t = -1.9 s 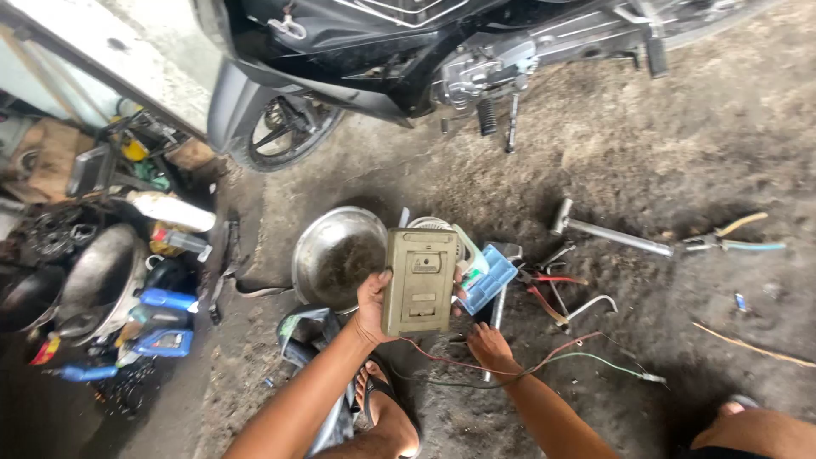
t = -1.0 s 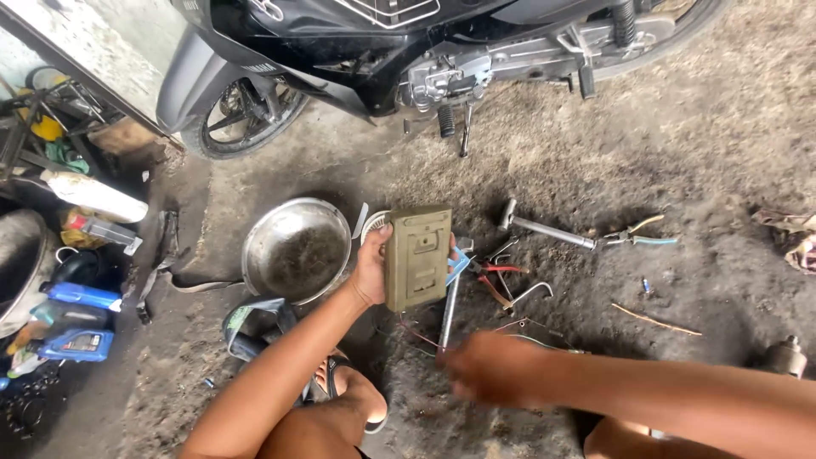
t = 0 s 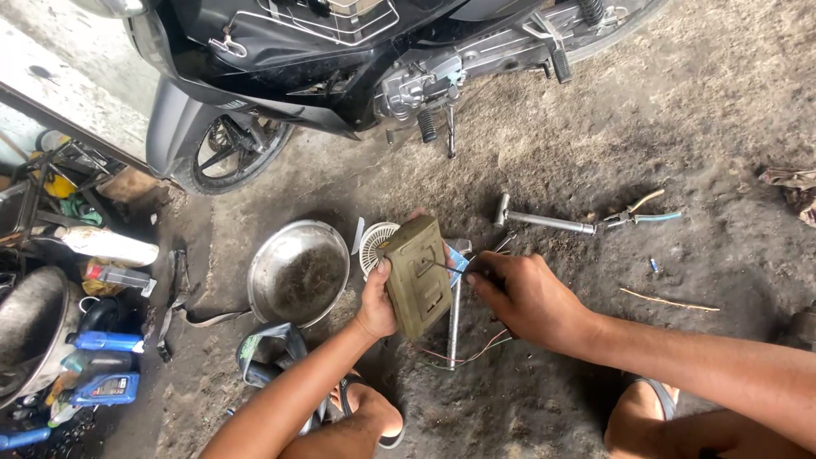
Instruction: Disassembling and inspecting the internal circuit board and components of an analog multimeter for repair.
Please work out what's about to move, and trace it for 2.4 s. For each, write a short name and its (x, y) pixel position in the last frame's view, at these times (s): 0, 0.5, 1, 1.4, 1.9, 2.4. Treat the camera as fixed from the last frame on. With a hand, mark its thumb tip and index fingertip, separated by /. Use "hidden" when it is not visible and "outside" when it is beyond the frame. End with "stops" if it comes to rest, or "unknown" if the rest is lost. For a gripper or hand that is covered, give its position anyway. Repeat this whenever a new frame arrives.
olive analog multimeter: (417, 277) (410, 283) (417, 285) (418, 289) (419, 299) (425, 301)
olive multimeter back cover: (423, 277) (416, 283) (424, 286) (425, 290) (425, 301) (431, 302)
thin black screwdriver: (464, 272) (460, 273) (454, 278) (452, 278) (452, 286) (454, 287)
left hand: (378, 257)/(427, 224) (376, 271)/(414, 211) (400, 264)/(424, 216) (399, 269)/(425, 219) (410, 278)/(427, 225) (408, 275)/(433, 235)
right hand: (478, 276)/(481, 285) (474, 282)/(480, 300) (483, 289)/(472, 293) (462, 288)/(452, 286) (469, 303)/(456, 285) (463, 304)/(462, 301)

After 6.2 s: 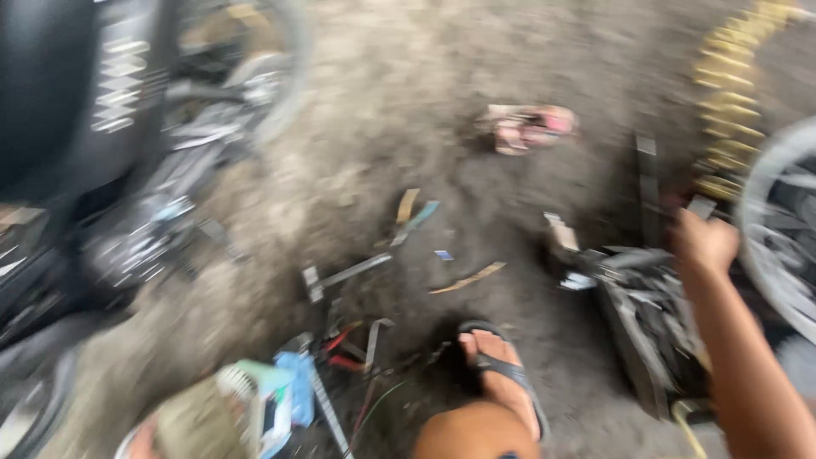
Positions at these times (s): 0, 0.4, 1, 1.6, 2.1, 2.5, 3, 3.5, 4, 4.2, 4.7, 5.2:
olive analog multimeter: (198, 425) outside outside outside outside outside outside outside outside outside outside outside
olive multimeter back cover: (201, 425) outside outside outside outside outside outside outside outside outside outside outside
left hand: (210, 356)/(243, 342) outside/(160, 457) outside outside outside outside outside outside outside outside outside outside
right hand: (683, 211)/(686, 236) (500, 351)/(462, 309) outside outside outside outside outside outside outside outside outside outside

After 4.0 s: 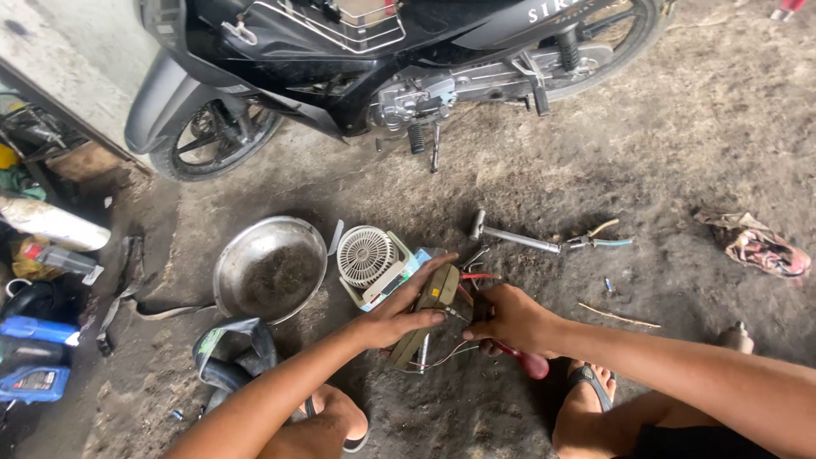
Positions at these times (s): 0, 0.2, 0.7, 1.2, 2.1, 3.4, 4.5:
olive analog multimeter: (423, 314) (422, 313) (426, 315) (427, 317) (427, 320) (416, 296) (400, 298)
olive multimeter back cover: (430, 316) (429, 315) (432, 317) (433, 319) (434, 322) (448, 311) (527, 309)
red-handled screwdriver: (505, 346) (507, 347) (507, 356) (503, 359) (501, 368) (498, 340) (535, 348)
red and white 9V battery: hidden hidden hidden hidden hidden (417, 274) (390, 278)
left hand: (446, 319)/(455, 257) (444, 314)/(454, 257) (448, 308)/(461, 261) (455, 311)/(463, 265) (453, 303)/(464, 264) (405, 240)/(436, 258) (373, 251)/(415, 244)
right hand: (462, 335)/(478, 329) (464, 318)/(473, 329) (461, 327)/(470, 329) (457, 332)/(466, 329) (458, 325)/(470, 327) (433, 286)/(458, 267) (547, 278)/(537, 294)

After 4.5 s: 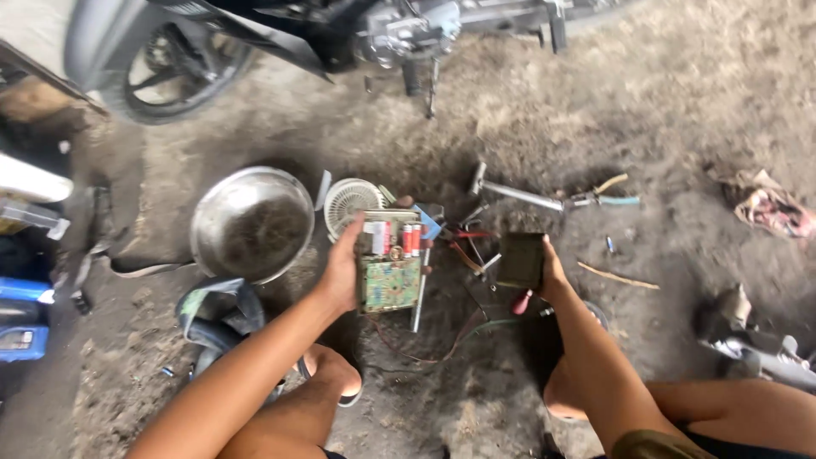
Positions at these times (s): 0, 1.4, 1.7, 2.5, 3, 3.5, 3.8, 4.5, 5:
olive analog multimeter: (390, 261) (397, 288) (407, 292) (403, 308) (403, 298) (394, 286) (393, 283) (390, 285) (388, 287)
red-handled screwdriver: (524, 300) (443, 199) (446, 197) (483, 215) (474, 231) (499, 266) (493, 272) (480, 274) (503, 260)
red and white 9V battery: (379, 238) (386, 255) (394, 257) (407, 255) (415, 254) (442, 211) (434, 233) hidden hidden
left hand: (359, 207)/(408, 198) (373, 225)/(411, 236) (386, 228)/(430, 240) (397, 251)/(425, 233) (389, 243)/(417, 227) (370, 226)/(430, 229) (366, 226)/(429, 236) (375, 233)/(433, 224) (402, 251)/(440, 225)
right hand: (545, 230)/(531, 244) (396, 281)/(376, 215) (400, 276)/(391, 222) (412, 272)/(404, 275) (449, 229)/(403, 234) (462, 208)/(459, 213) (448, 236)/(445, 230) (411, 285)/(404, 280) (417, 281)/(412, 290)

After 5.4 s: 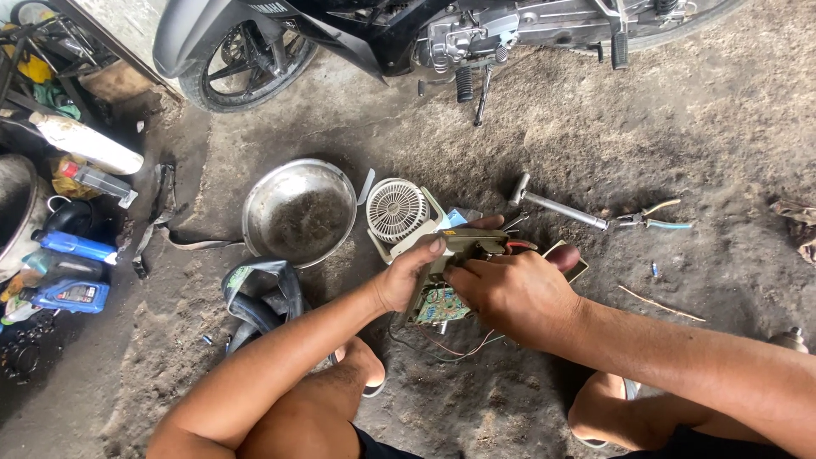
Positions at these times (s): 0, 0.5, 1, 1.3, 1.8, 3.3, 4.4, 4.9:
olive analog multimeter: (442, 278) (443, 279) (445, 277) (445, 276) (447, 268) (447, 278) (432, 265) (441, 265)
red-handled screwdriver: (556, 261) (553, 261) (554, 261) (478, 284) (477, 284) (543, 255) (502, 253) (516, 266)
red and white 9V battery: hidden hidden hidden hidden hidden hidden (486, 247) (468, 257)
left hand: (465, 227)/(498, 220) (461, 225)/(499, 223) (445, 236)/(471, 242) (441, 234)/(460, 241) (443, 226)/(464, 231) (454, 236)/(485, 232) (415, 218)/(467, 210) (429, 233)/(444, 234)
right hand: (465, 282)/(462, 283) (458, 284)/(462, 278) (461, 282)/(464, 275) (461, 280)/(467, 278) (459, 284)/(463, 277) (457, 280)/(468, 281) (495, 268)/(479, 234) (475, 271)/(449, 241)

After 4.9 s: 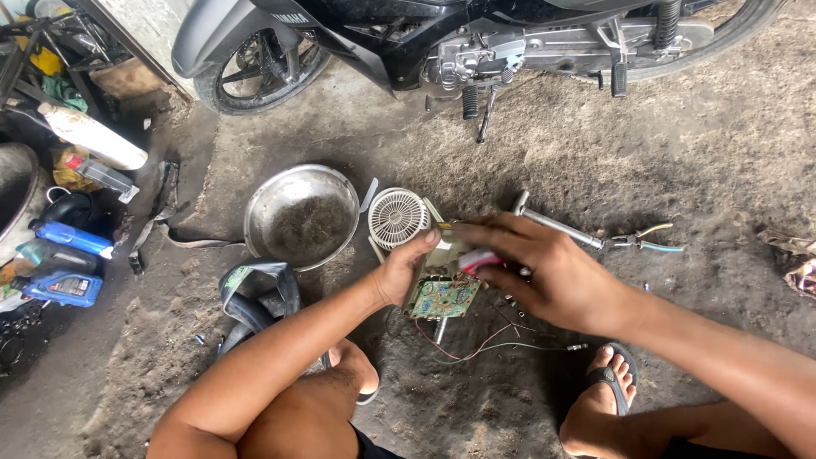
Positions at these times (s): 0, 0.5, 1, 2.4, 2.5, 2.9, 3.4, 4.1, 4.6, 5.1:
olive analog multimeter: (446, 273) (457, 273) (461, 274) (453, 279) (452, 279) (457, 277) (457, 285) (457, 274) (473, 273) (477, 241)
red-handled screwdriver: (524, 272) (516, 264) (518, 256) (518, 253) (517, 254) (513, 254) hidden hidden (541, 316) (543, 287)
red and white 9V battery: (478, 261) (464, 255) (452, 254) (450, 257) (449, 258) (450, 262) (450, 273) (454, 255) hidden hidden
left hand: (436, 241)/(451, 243) (439, 229)/(473, 242) (442, 225)/(463, 252) (449, 219)/(480, 224) (449, 221)/(481, 224) (455, 240)/(469, 227) (464, 263)/(489, 234) (455, 206)/(472, 200) (468, 214)/(457, 201) (467, 206)/(458, 192)
right hand: (484, 275)/(461, 245) (457, 263)/(459, 234) (462, 252)/(460, 239) (471, 254)/(468, 245) (471, 254)/(468, 247) (470, 259)/(468, 253) (471, 261)/(466, 259) (464, 249)/(473, 239) (457, 253)/(474, 237) (486, 224)/(495, 209)

